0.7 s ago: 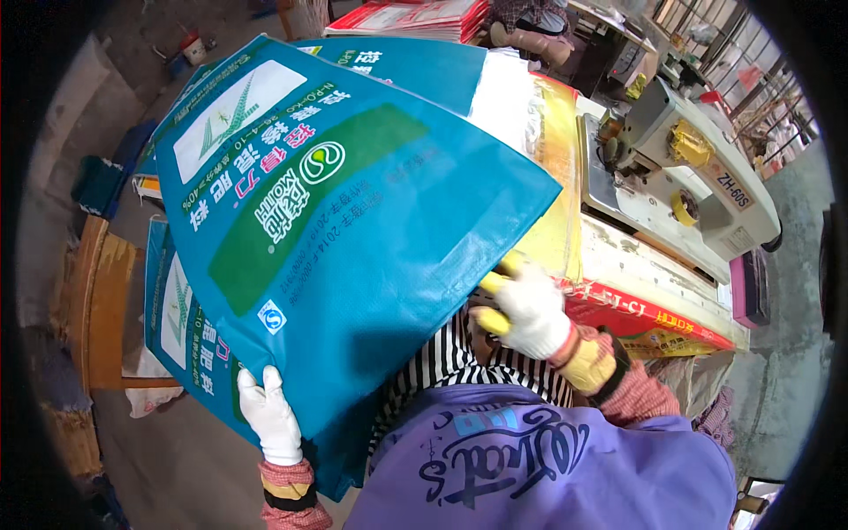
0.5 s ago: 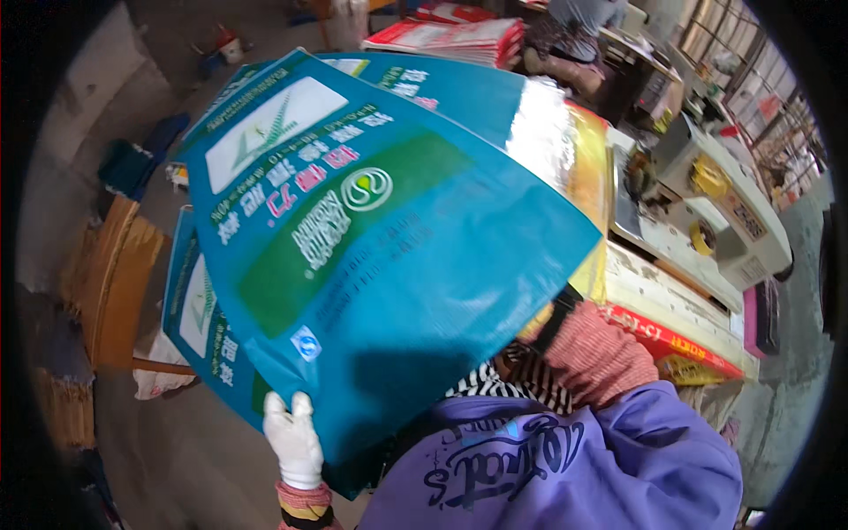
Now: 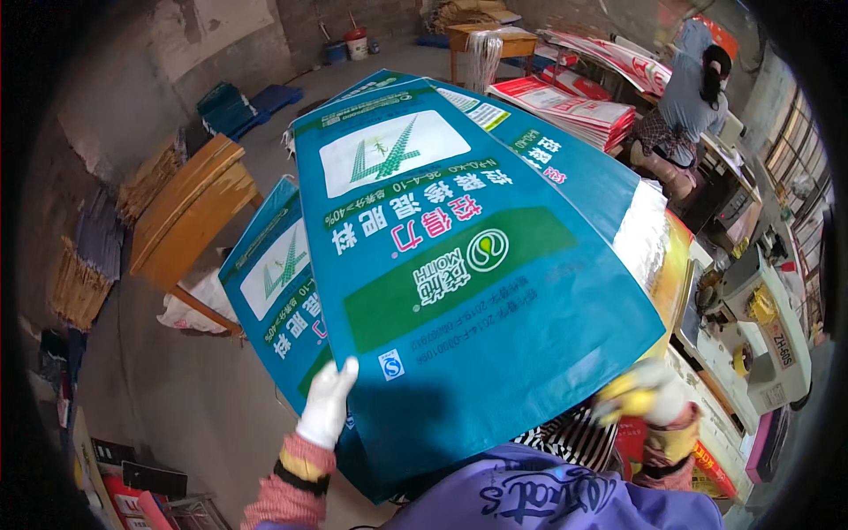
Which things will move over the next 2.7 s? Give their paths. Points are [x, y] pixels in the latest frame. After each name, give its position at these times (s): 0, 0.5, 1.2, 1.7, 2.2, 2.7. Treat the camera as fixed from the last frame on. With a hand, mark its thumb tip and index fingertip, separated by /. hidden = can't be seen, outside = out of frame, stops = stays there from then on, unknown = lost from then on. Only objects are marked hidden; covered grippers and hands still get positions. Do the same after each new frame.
teal fertilizer bag with green logo band: [444, 265] [365, 313] [382, 328] [595, 296] stops
teal fertilizer bag with clear plastic liner: [556, 156] [556, 156] [556, 156] [516, 185] [530, 189] [508, 174]
left hand: [360, 363]/[354, 378] [311, 414]/[310, 424] [336, 387]/[318, 395] [590, 288]/[590, 276] [571, 320]/[572, 315] [576, 215]/[566, 215]
right hand: [624, 398]/[616, 408] [526, 311]/[521, 301] [520, 353]/[526, 344] [573, 394]/[559, 383] [599, 277]/[597, 289] [596, 263]/[598, 272]

